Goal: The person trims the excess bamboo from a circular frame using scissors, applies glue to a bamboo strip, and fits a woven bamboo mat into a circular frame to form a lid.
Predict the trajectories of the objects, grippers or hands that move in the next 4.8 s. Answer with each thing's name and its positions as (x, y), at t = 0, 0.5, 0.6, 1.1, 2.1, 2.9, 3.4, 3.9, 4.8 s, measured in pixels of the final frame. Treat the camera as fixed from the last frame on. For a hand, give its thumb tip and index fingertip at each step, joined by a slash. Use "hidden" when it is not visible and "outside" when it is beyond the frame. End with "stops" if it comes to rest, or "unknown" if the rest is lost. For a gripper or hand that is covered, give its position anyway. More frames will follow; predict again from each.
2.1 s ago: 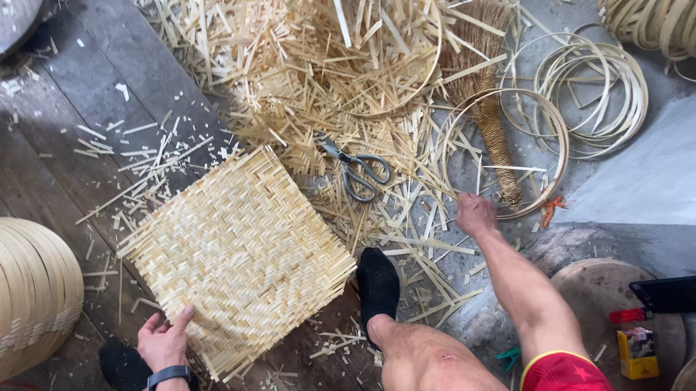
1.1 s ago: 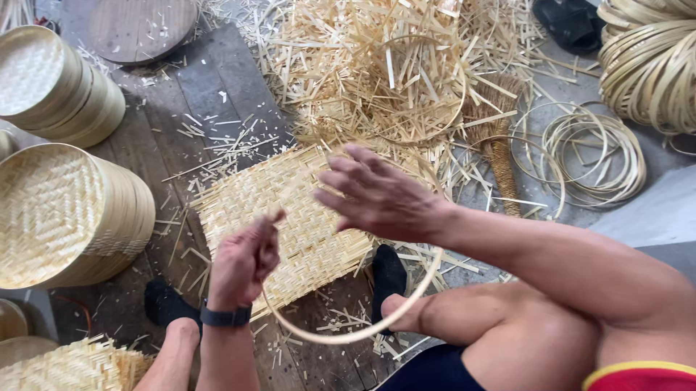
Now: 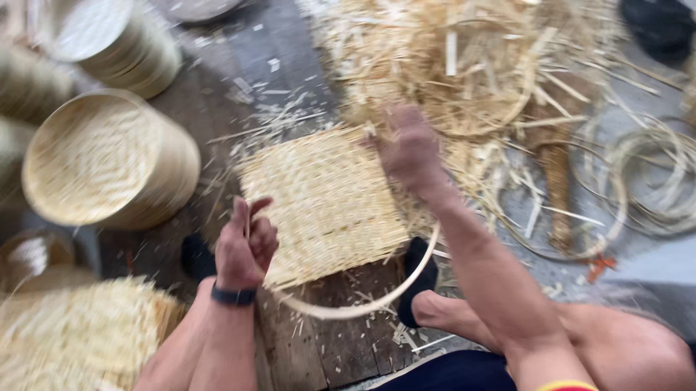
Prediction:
thin bamboo hoop: (346, 223) (337, 187) (339, 191) (330, 174) (303, 169) (323, 196) stops
woven bamboo mat: (321, 206) (321, 206) (321, 206) (321, 206) (321, 206) (319, 196) (321, 199) (322, 198) (326, 191)
left hand: (235, 201)/(270, 208) (221, 182)/(245, 196) (223, 184)/(239, 203) (216, 196)/(236, 204) (224, 226)/(227, 208) (266, 226)/(258, 219) (268, 228)/(258, 224) (270, 229)/(265, 229) (300, 145)/(299, 142)
right hand: (357, 143)/(374, 117) (413, 119)/(396, 131) (413, 120)/(397, 134) (417, 126)/(403, 147) (379, 157)/(379, 151) (376, 182)/(378, 175) (376, 181)/(379, 175) (379, 185)/(379, 180) (320, 259)/(313, 216)

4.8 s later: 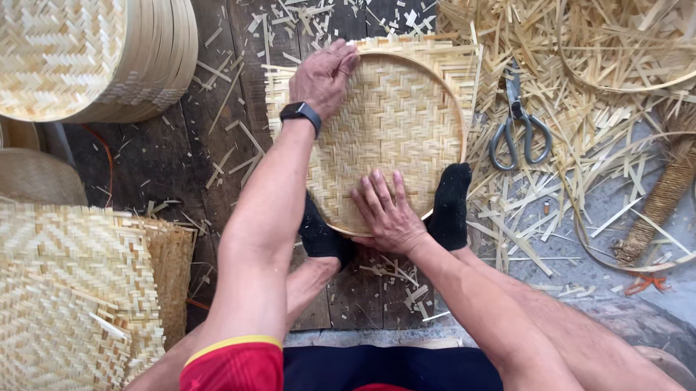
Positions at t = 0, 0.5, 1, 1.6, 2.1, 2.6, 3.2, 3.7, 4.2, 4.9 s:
thin bamboo hoop: (375, 144) (371, 141) (370, 139) (368, 153) (368, 161) (373, 155) (386, 167) (394, 119) (379, 160) (395, 173)
woven bamboo mat: (375, 141) (373, 137) (371, 134) (368, 147) (368, 161) (373, 154) (384, 168) (394, 119) (379, 160) (394, 170)
left hand: (356, 60)/(354, 48) (359, 48)/(355, 48) (348, 51)/(349, 43) (359, 50)/(343, 74) (358, 58)/(343, 76) (310, 42)/(302, 37) (302, 100)/(310, 114) (291, 133)/(287, 138) (282, 151)/(290, 156) (282, 147)/(310, 145)
right hand: (351, 240)/(354, 186) (365, 218)/(353, 190) (327, 224)/(339, 189) (384, 58)/(384, 65) (425, 76)/(421, 110) (319, 48)/(337, 62) (327, 86)/(351, 73) (607, 187)/(623, 172) (450, 177)/(457, 170) (506, 155)/(478, 150)

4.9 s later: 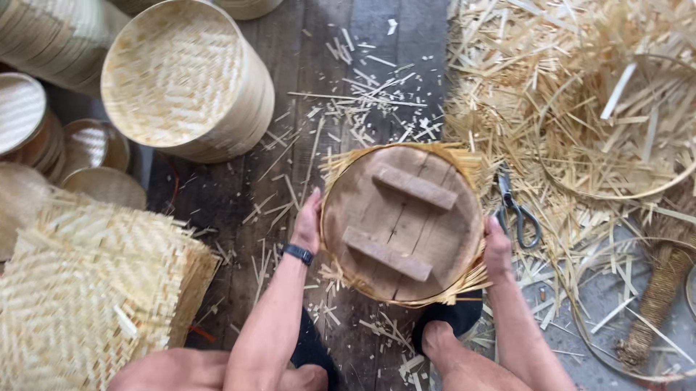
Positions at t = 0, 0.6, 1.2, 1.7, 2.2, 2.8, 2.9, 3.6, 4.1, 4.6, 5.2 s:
thin bamboo hoop: (401, 225) (388, 224) (390, 227) (389, 221) (380, 228) (379, 229) (377, 229) (373, 234) (369, 237) (368, 244) (364, 245)
woven bamboo mat: (401, 223) (388, 224) (389, 229) (389, 221) (380, 228) (379, 229) (377, 229) (373, 234) (369, 237) (368, 244) (364, 245)
round wooden mold with two handles: (401, 225) (388, 223) (390, 226) (389, 221) (380, 228) (379, 229) (377, 229) (373, 234) (369, 237) (368, 244) (364, 245)
metal scissors: (511, 209) (511, 209) (511, 209) (503, 221) (459, 234) (448, 215) (457, 221) (438, 207) (440, 211) (436, 211) (445, 219)
left hand: (314, 185)/(335, 191) (384, 244)/(337, 227) (367, 244)/(351, 205) (410, 233)/(393, 190) (409, 253)/(403, 206) (406, 256)/(402, 207) (401, 259)/(402, 211) (389, 269)/(402, 227) (375, 276)/(401, 243) (360, 285)/(396, 264) (391, 208)/(333, 216)
right hand: (496, 218)/(473, 214) (398, 212)/(386, 168) (406, 230)/(411, 195) (497, 248)/(520, 235) (458, 247)/(483, 243) (467, 219)/(477, 220) (474, 223)/(482, 226) (449, 214)/(468, 208) (446, 222)/(471, 211) (445, 218)/(464, 211) (451, 228)/(471, 219)

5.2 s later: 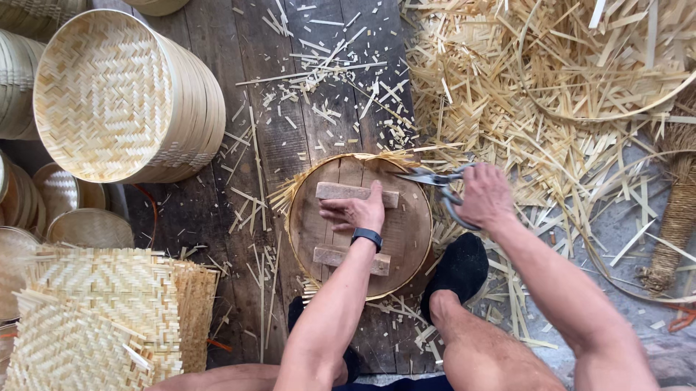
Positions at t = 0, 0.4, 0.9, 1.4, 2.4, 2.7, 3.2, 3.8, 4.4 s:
metal scissors: (442, 182) (436, 190) (432, 180) (418, 180) (432, 181) (419, 177) (415, 178) (431, 176) (444, 184)
left hand: (380, 182)/(321, 203) (397, 203)/(331, 199) (398, 206)/(332, 200) (409, 226)/(347, 192) (394, 265)/(382, 199) (388, 271)/(389, 206) (375, 271)/(398, 228) (371, 272)/(389, 237) (394, 197)/(329, 201)
right hand: (450, 192)/(470, 177) (447, 197)/(462, 185) (443, 191)/(460, 175) (440, 186)/(456, 176) (441, 184)/(460, 181) (435, 180)/(452, 174) (433, 190)/(451, 180) (442, 180)/(461, 180) (451, 183)/(470, 180)

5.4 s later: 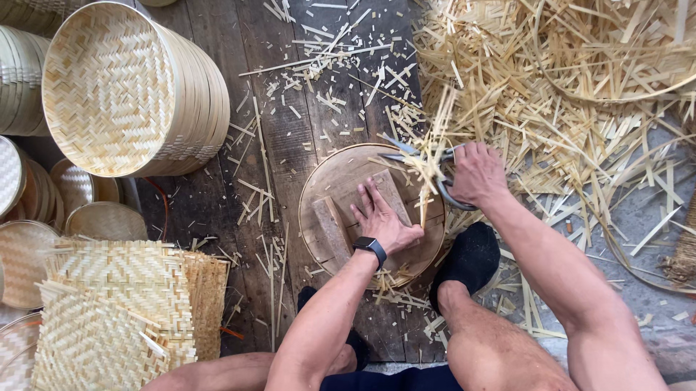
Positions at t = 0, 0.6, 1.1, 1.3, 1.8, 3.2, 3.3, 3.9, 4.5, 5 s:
thin bamboo hoop: (372, 216) (371, 215) (368, 221) (370, 221) (370, 222) (375, 184) (377, 188) (365, 181) (317, 164) (266, 158)
woven bamboo mat: hidden hidden hidden hidden hidden hidden hidden (363, 159) (321, 159) (266, 158)
round wooden mold with two handles: (372, 216) (371, 215) (368, 222) (370, 221) (370, 222) (375, 183) (377, 187) (379, 179) (444, 227) (389, 179)
metal scissors: (433, 163) (521, 149) (524, 166) stops
left hand: (420, 229)/(362, 181) (387, 172)/(368, 158) (404, 156)/(391, 153) (404, 155)/(393, 150) (309, 185)/(305, 186) (357, 251)/(349, 252) (349, 247)/(340, 247) (323, 238)/(302, 211) (244, 176)/(249, 158) (157, 154)/(181, 172)
right hand: (454, 175)/(470, 160) (505, 177)/(549, 160) (433, 200)/(437, 202) (435, 199)/(442, 202) (436, 220)/(440, 219) (445, 210)/(450, 211) (448, 209)/(458, 204) (363, 205)/(392, 164) (486, 221)/(470, 194) (454, 204)/(433, 203)

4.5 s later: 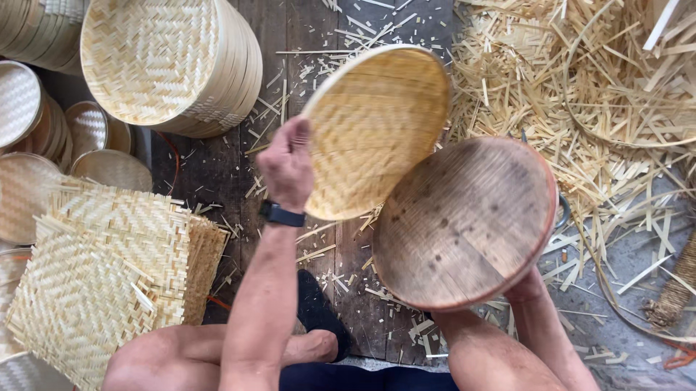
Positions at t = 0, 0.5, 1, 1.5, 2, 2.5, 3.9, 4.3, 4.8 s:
thin bamboo hoop: (372, 131) (314, 128) (403, 185) (417, 164) (420, 165) (424, 159) (142, 30) (143, 30) (151, 31)
woven bamboo mat: (372, 131) (314, 128) (403, 185) (417, 164) (420, 165) (424, 159) (142, 30) (143, 30) (151, 31)
round wooden mold with two handles: (465, 223) (414, 178) hidden hidden hidden hidden (403, 164) stops
left hand: (305, 128)/(306, 119) (223, 98)/(235, 123) (343, 132)/(330, 126) (422, 260)/(434, 238) (335, 149)/(328, 150) (359, 205)/(336, 177) (184, 94)/(192, 80) (188, 100)/(198, 83) (197, 238)/(125, 204)
right hand: (506, 224)/(493, 199) (471, 213)/(450, 209) (471, 217)/(464, 216) (468, 243)/(454, 247) (464, 237)/(464, 232) (480, 233)/(469, 232) (488, 233)/(479, 234) stops

